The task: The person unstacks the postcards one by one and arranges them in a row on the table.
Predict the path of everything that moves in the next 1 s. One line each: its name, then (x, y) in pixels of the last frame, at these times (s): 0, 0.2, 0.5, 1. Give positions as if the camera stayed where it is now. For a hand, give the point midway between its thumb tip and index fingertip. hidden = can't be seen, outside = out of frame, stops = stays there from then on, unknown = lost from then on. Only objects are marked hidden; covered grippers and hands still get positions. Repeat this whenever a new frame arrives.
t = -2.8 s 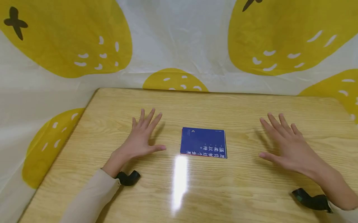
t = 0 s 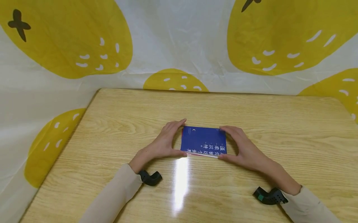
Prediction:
blue postcard: (204, 141) (204, 140) (202, 138) (195, 132)
left hand: (190, 138) (190, 138) (189, 137) (181, 132)
right hand: (224, 143) (224, 143) (223, 141) (215, 135)

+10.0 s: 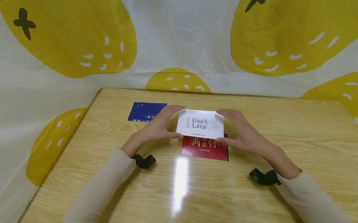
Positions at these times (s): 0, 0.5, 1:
white Good Luck postcard: (200, 124) (195, 114) (191, 112)
left hand: (186, 122) (182, 113) (180, 111)
right hand: (221, 127) (215, 116) (209, 115)

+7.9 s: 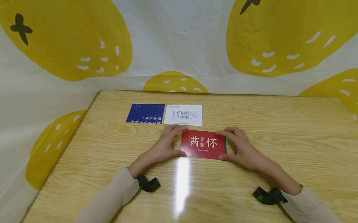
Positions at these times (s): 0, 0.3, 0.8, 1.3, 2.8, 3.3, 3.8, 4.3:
red postcard: (202, 144) (203, 143) (203, 142) (203, 141) (224, 111) (228, 106) (228, 108) (228, 111)
left hand: (191, 142) (191, 142) (191, 142) (192, 142) (209, 108) (214, 105) (215, 107) (216, 109)
right hand: (221, 146) (222, 145) (222, 144) (223, 143) (248, 113) (252, 107) (250, 108) (249, 110)

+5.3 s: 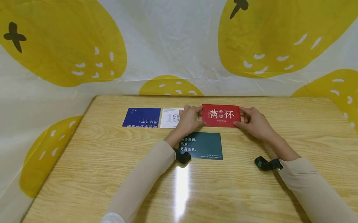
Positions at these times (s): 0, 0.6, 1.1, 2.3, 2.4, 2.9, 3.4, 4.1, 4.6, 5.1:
left hand: (208, 114) (208, 115) (208, 116) (209, 120) (209, 120) (209, 120) (209, 121) (199, 130) (189, 147) (190, 153)
right hand: (241, 116) (241, 116) (240, 118) (239, 119) (239, 119) (239, 119) (239, 119) (232, 133) (218, 148) (217, 152)

